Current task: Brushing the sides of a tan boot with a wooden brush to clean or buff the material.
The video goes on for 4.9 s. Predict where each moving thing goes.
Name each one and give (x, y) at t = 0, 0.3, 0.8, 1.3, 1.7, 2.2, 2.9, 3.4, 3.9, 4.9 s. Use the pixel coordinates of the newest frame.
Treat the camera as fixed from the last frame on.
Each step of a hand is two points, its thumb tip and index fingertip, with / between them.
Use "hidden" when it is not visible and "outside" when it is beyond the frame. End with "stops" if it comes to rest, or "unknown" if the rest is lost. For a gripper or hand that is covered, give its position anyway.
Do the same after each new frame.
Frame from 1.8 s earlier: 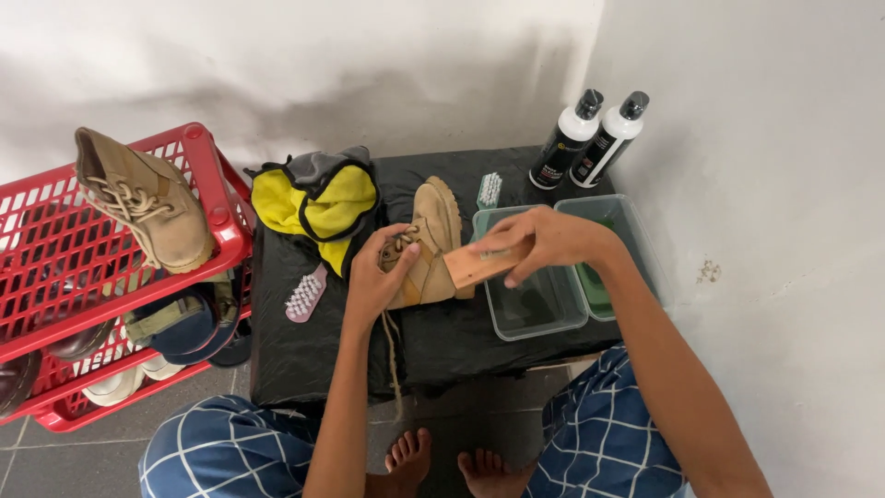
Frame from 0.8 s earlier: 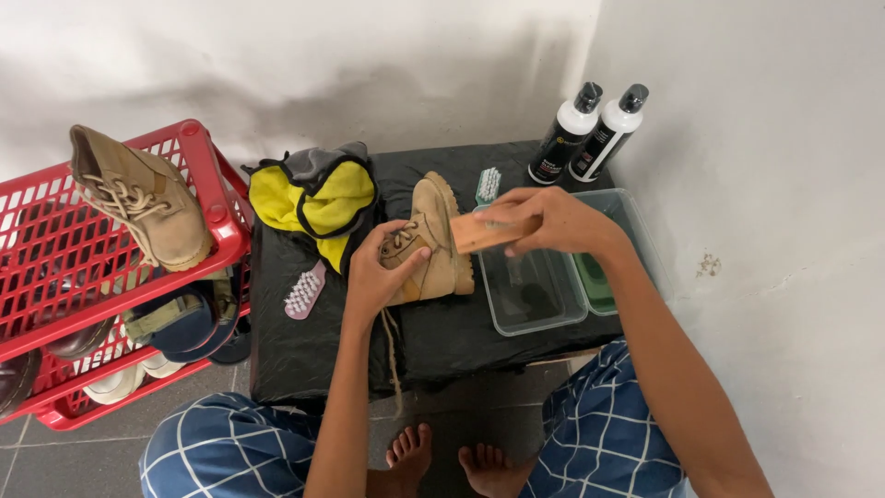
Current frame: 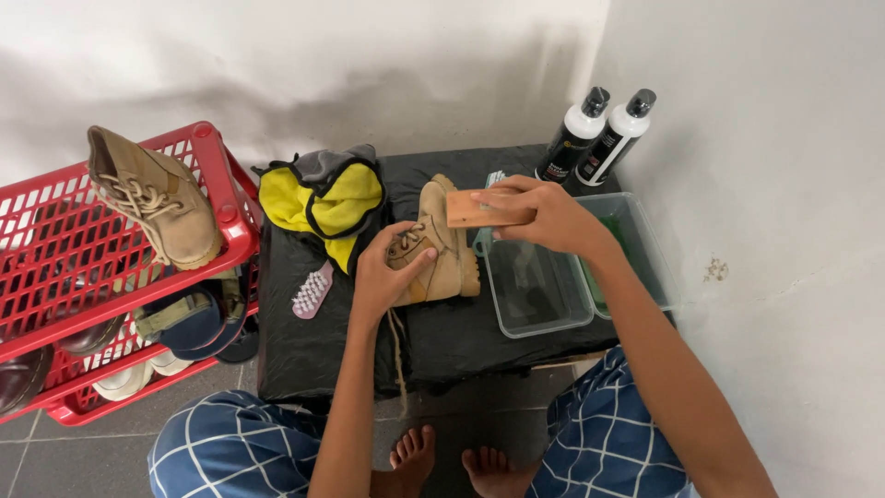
wooden brush: (489, 208) (491, 211) (486, 194) (486, 190) (483, 190) (476, 188) (493, 208) (484, 233) (496, 216) (487, 240)
right hand: (496, 236)/(475, 201) (494, 239)/(475, 203) (489, 225)/(475, 184) (488, 219)/(480, 180) (482, 215)/(479, 178) (477, 213)/(475, 183) (498, 237)/(486, 195) (495, 268)/(472, 224) (499, 253)/(486, 218) (504, 273)/(484, 244)

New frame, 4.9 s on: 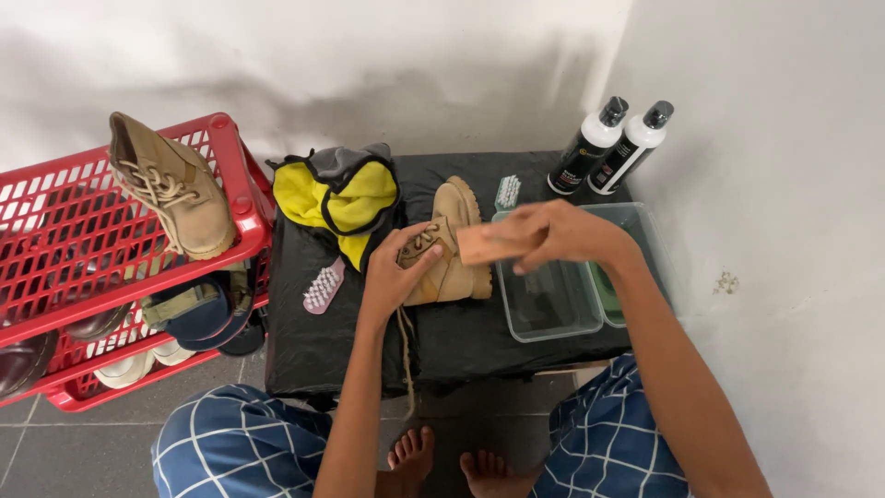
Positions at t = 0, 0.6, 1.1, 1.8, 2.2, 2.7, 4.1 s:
wooden brush: (501, 242) (503, 248) (502, 235) (500, 210) (500, 203) (509, 218) (506, 206)
right hand: (516, 276)/(497, 246) (517, 270)/(502, 248) (518, 267)/(500, 236) (506, 247)/(494, 211) (506, 238)/(490, 201) (516, 250)/(501, 207) (505, 231)/(509, 195)

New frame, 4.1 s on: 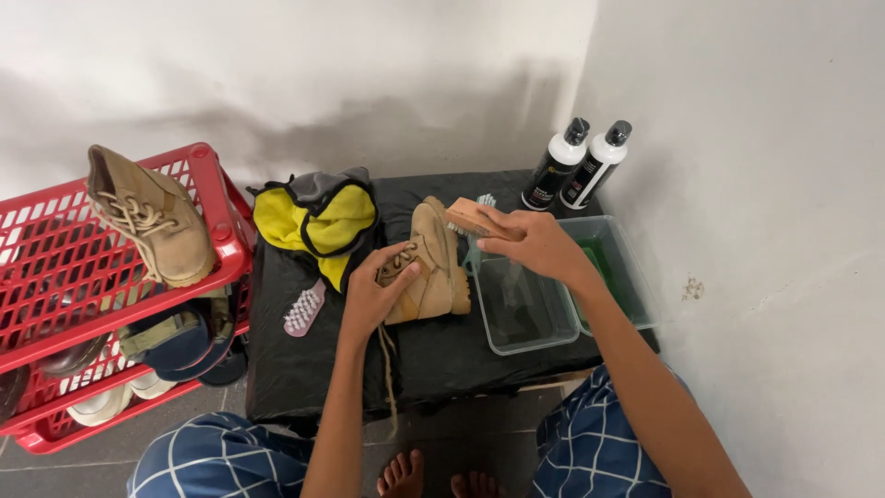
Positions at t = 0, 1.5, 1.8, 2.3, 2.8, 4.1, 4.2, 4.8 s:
left hand: (420, 265)/(408, 243) (417, 263)/(406, 243) (413, 263)/(405, 243) (412, 264)/(406, 236) (416, 268)/(416, 236) (443, 318)/(416, 233) stops
right hand: (484, 245)/(487, 211) (479, 254)/(472, 197) (480, 256)/(474, 206) (483, 245)/(488, 212) (487, 232)/(482, 184) (484, 247)/(468, 214) (493, 267)/(471, 234) (486, 251)/(468, 224)

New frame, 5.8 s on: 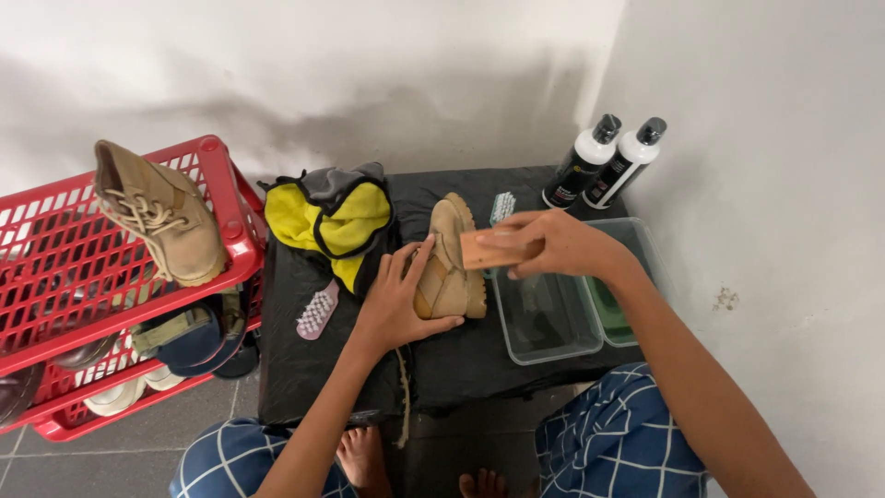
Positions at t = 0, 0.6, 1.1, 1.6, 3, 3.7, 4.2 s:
wooden brush: (501, 248) (498, 241) (620, 238) (607, 247) (505, 195) (489, 192) (489, 194)
right hand: (510, 278)/(485, 246) (505, 273)/(482, 239) (611, 253)/(622, 225) (592, 263)/(600, 239) (501, 229)/(494, 187) (490, 218)/(481, 184) (491, 220)/(481, 188)

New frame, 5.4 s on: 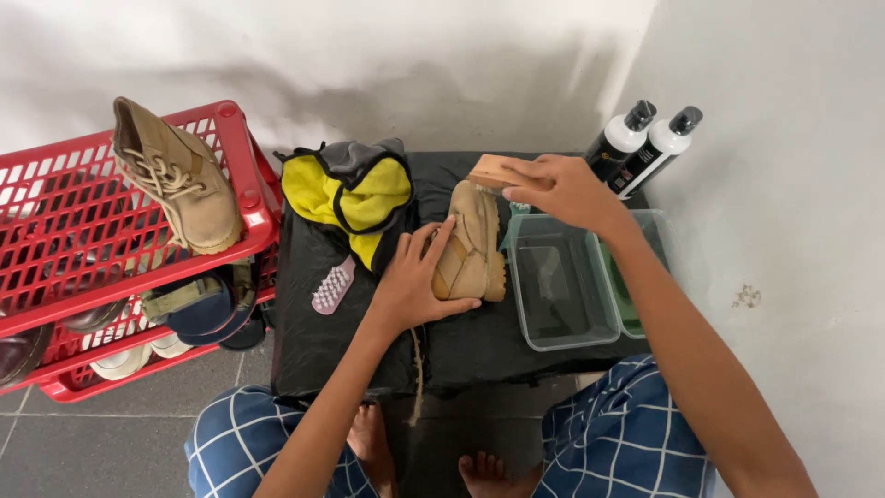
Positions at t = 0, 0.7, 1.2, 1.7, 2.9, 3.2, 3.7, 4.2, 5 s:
wooden brush: (510, 174) (513, 190) (506, 172) (505, 173) (520, 274) (518, 257) (523, 248) (516, 237) (498, 162)
tan lace-up boot: (467, 246) (469, 245) (467, 245) (467, 244) (465, 241) (464, 236) (452, 227) stops
left hand: (476, 304)/(455, 215) (476, 305)/(454, 215) (475, 304)/(452, 216) (474, 302)/(451, 215) (472, 303)/(450, 214) (473, 296)/(443, 210) (465, 284)/(431, 202) (467, 283)/(431, 203) (468, 284)/(437, 207)
right hand: (511, 194)/(507, 165) (512, 212)/(501, 178) (505, 188)/(506, 158) (505, 192)/(501, 169) (546, 300)/(513, 272) (537, 281)/(513, 257) (539, 276)/(514, 247) (527, 264)/(500, 234) (500, 175)/(493, 145)

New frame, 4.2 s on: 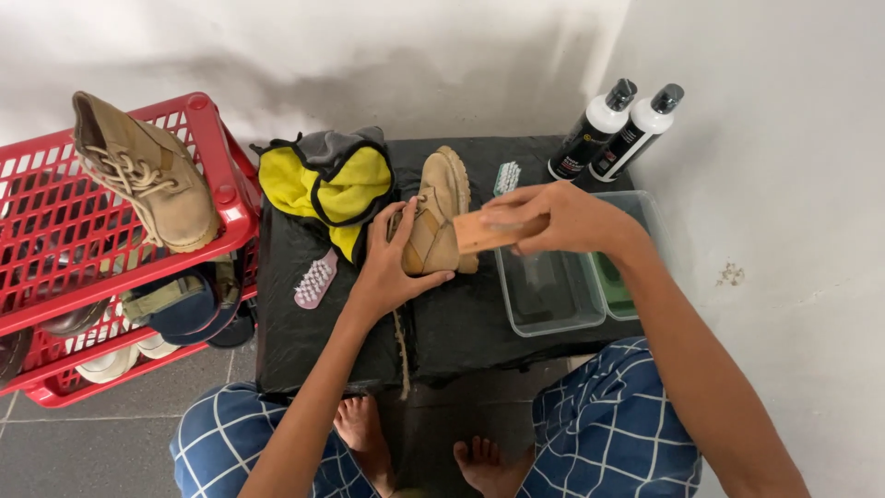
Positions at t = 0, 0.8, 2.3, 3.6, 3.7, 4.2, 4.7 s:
wooden brush: (499, 227) (480, 151) (482, 148) (498, 240) (497, 226) (494, 257) (493, 245)
right hand: (511, 254)/(484, 224) (483, 164)/(475, 133) (486, 149)/(488, 136) (527, 261)/(493, 235) (519, 251)/(496, 234) (522, 270)/(498, 262) (520, 260)/(503, 250)

